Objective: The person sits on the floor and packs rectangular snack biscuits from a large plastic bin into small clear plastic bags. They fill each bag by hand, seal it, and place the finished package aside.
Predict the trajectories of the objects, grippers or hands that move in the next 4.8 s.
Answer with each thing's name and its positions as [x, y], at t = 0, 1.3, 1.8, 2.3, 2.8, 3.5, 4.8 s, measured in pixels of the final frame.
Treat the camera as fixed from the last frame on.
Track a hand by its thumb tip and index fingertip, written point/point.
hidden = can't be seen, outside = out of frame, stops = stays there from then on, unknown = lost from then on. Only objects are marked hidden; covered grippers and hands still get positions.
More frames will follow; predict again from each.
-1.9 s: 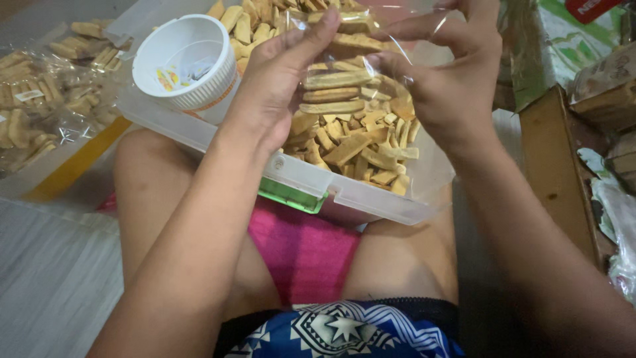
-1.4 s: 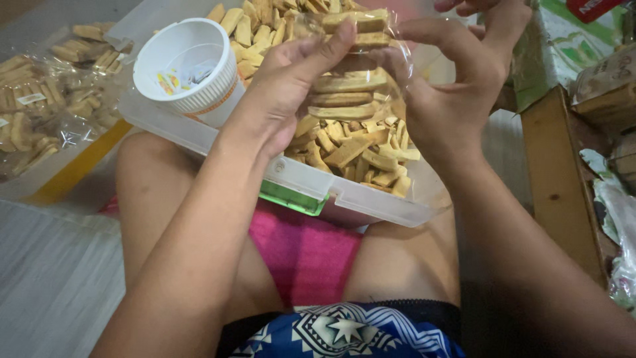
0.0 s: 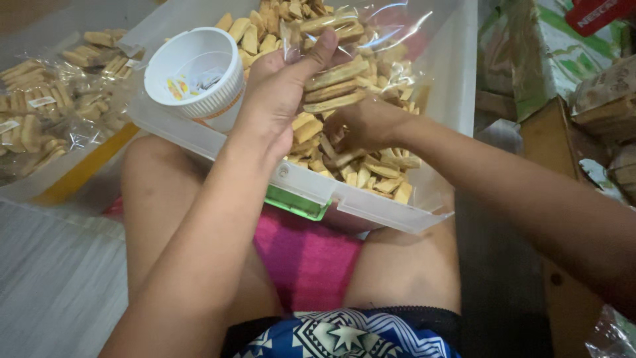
clear plastic bag of biscuits: [338, 62] [351, 71] [352, 76] [334, 64] [328, 63] [325, 61] [330, 62]
rectangular biscuit: hidden [369, 68] [358, 75] hidden hidden hidden hidden
left hand: [329, 36]/[339, 47] [341, 46]/[352, 51] [349, 51]/[360, 53] [320, 34]/[332, 41] [313, 31]/[325, 38] [305, 26]/[319, 37] [308, 27]/[323, 36]
right hand: [339, 155]/[329, 139] [403, 86]/[419, 60] [392, 82]/[402, 66] [405, 68]/[404, 54] [345, 141]/[340, 128] [361, 102]/[354, 105] [410, 108]/[405, 95]

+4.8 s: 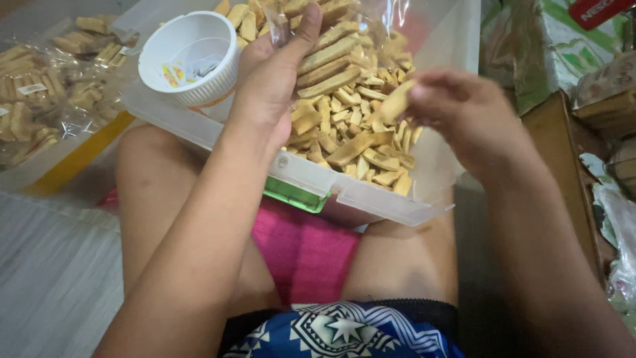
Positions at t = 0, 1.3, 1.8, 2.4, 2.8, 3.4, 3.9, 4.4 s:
clear plastic bag of biscuits: [333, 48] [338, 56] [343, 59] [350, 63] [352, 66] [363, 72] stops
rectangular biscuit: [396, 101] [500, 14] [439, 44] [447, 38] [409, 49] [387, 61] [366, 62] hidden
left hand: [311, 10]/[326, 22] [324, 21]/[340, 35] [327, 23]/[343, 35] [339, 29]/[354, 45] [347, 34]/[361, 47] [360, 42]/[374, 49] [356, 35]/[374, 39] [362, 39]/[366, 23]
right hand: [412, 97]/[407, 84] [521, 7]/[504, 39] [467, 43]/[457, 55] [484, 45]/[477, 49] [437, 69]/[442, 49] [425, 75]/[430, 61] [405, 85]/[408, 66] [398, 56]/[405, 51]

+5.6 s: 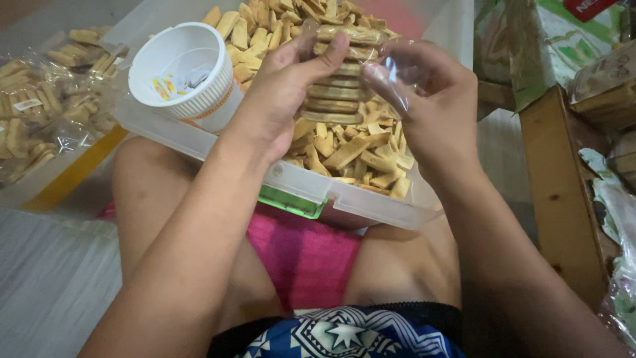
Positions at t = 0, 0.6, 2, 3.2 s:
clear plastic bag of biscuits: [343, 74] [346, 77] [357, 87] [347, 81]
left hand: [342, 42]/[352, 35] [348, 43]/[355, 44] [360, 48]/[370, 59] [345, 38]/[360, 51]
right hand: [367, 73]/[377, 58] [373, 70]/[377, 68] [401, 58]/[404, 52] [379, 63]/[378, 61]

